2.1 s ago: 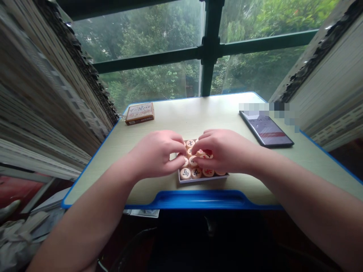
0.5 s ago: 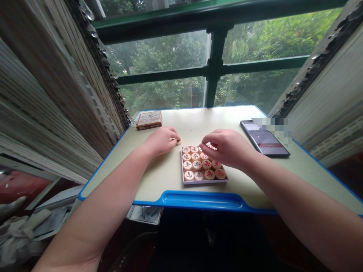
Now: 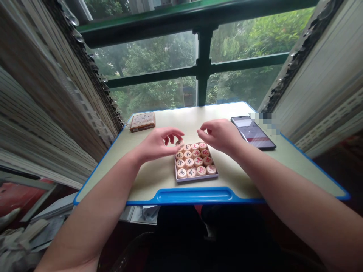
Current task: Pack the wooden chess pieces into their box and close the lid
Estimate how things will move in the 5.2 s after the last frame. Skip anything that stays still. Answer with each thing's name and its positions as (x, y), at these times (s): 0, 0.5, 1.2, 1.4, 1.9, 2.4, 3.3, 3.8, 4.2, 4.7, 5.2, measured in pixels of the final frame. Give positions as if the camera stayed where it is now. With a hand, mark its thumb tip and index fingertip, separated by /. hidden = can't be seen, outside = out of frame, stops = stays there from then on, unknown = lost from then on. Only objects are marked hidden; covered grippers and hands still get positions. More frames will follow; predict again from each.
shallow box tray of wooden chess pieces: (195, 162) (195, 162) (195, 162) (195, 162) (195, 162) (192, 162) (188, 149) (188, 143) stops
left hand: (180, 147)/(183, 137) (189, 172)/(199, 160) (188, 169)/(191, 173) (190, 172)/(193, 172) (187, 158)/(192, 160) (177, 182)/(185, 135) (176, 137)/(178, 134) (173, 134)/(174, 129) (171, 132)/(173, 130) (170, 133)/(174, 127) (180, 158)/(178, 124)
right hand: (199, 130)/(201, 134) (196, 133)/(200, 139) (197, 135)/(199, 139) (196, 137)/(199, 141) (197, 136)/(200, 140) (207, 181)/(189, 138) (198, 163)/(187, 135) (197, 155)/(193, 124) (197, 155)/(193, 124) (196, 155)/(193, 125) (199, 156)/(196, 122)

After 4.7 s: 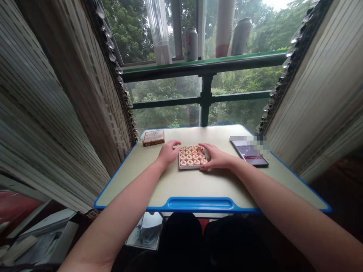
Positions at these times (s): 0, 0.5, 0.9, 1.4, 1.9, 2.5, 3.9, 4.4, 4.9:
printed chess box lid: (154, 138) (154, 138) (154, 138) (154, 138) (154, 138) (154, 138) (154, 138) (162, 136) (165, 140)
left hand: (179, 149)/(182, 144) (187, 170)/(185, 141) (188, 170)/(187, 143) (182, 142)/(182, 141) (179, 141)/(178, 135) (175, 143)/(167, 139) (173, 145)/(172, 140) (172, 149)/(170, 141) (169, 144)/(164, 137)
right hand: (201, 169)/(198, 143) (203, 169)/(200, 140) (202, 170)/(200, 139) (201, 144)/(198, 135) (200, 145)/(197, 137) (196, 147)/(193, 141) (193, 145)/(190, 143) (195, 145)/(192, 145) (194, 146)/(192, 145)

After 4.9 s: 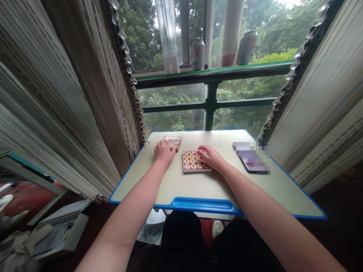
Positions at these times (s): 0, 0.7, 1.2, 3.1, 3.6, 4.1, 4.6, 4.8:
printed chess box lid: (172, 144) (174, 140) (191, 148) (192, 150) (197, 152) (193, 148) (201, 154) (199, 155)
left hand: (175, 147)/(171, 140) (181, 148)/(171, 140) (186, 158)/(187, 147) unknown
right hand: (199, 150)/(197, 149) (199, 149)/(197, 150) (208, 140)/(204, 139) (199, 156)/(197, 144) (204, 160)/(204, 137) (202, 148)/(204, 138) (209, 145)/(208, 139) (207, 147)/(205, 140)

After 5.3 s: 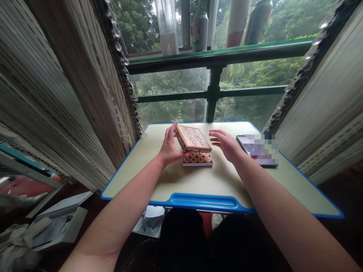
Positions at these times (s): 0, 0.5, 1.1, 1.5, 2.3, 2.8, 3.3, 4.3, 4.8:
printed chess box lid: (193, 138) (184, 131) (202, 137) (198, 135) (198, 147) (197, 151) stops
left hand: (192, 155)/(181, 123) (195, 150)/(174, 123) (196, 151)/(190, 128) (193, 151)/(180, 122) (192, 161)/(189, 133) (192, 164)/(190, 140) (191, 165)/(188, 139) (193, 153)/(190, 138) (192, 157)/(193, 141)
right hand: (209, 134)/(208, 132) (202, 137)/(199, 135) (209, 140)/(208, 127) (208, 135)/(205, 124) (208, 142)/(207, 140) (205, 145)/(207, 140) (204, 146)/(205, 143) (204, 142)/(205, 142) (202, 148)/(199, 144)

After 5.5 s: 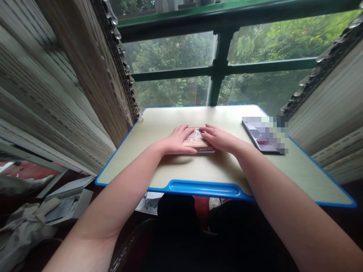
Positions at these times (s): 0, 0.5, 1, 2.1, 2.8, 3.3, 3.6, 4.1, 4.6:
printed chess box lid: (197, 140) (198, 140) (198, 140) (195, 141) (197, 139) (196, 130) (195, 134) stops
left hand: (195, 152)/(195, 128) (196, 153)/(196, 129) (197, 153)/(196, 129) (195, 138)/(193, 127) (187, 131)/(182, 136) (187, 130)/(184, 121) (187, 132)/(187, 128) (185, 129)/(186, 127) (185, 130)/(178, 116)
right hand: (203, 132)/(199, 128) (202, 135)/(199, 129) (202, 135)/(200, 129) (196, 137)/(194, 128) (205, 129)/(209, 132) (205, 130)/(209, 116) (204, 133)/(203, 127) stops

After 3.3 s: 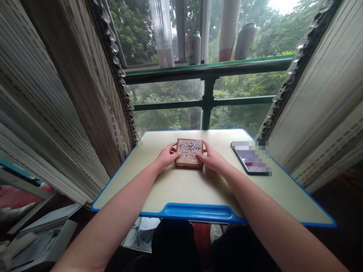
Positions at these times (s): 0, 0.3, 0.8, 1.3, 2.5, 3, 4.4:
left hand: (181, 152)/(179, 144) (182, 155)/(182, 151) (180, 152)/(181, 149) (180, 152)/(174, 140) (178, 152)/(179, 145) (183, 159)/(184, 152) (185, 169)/(190, 164)
right hand: (197, 153)/(201, 140) (197, 156)/(196, 150) (197, 154)/(197, 149) (196, 153)/(197, 151) (197, 152)/(195, 148) (198, 147)/(196, 142) (200, 141)/(195, 143)

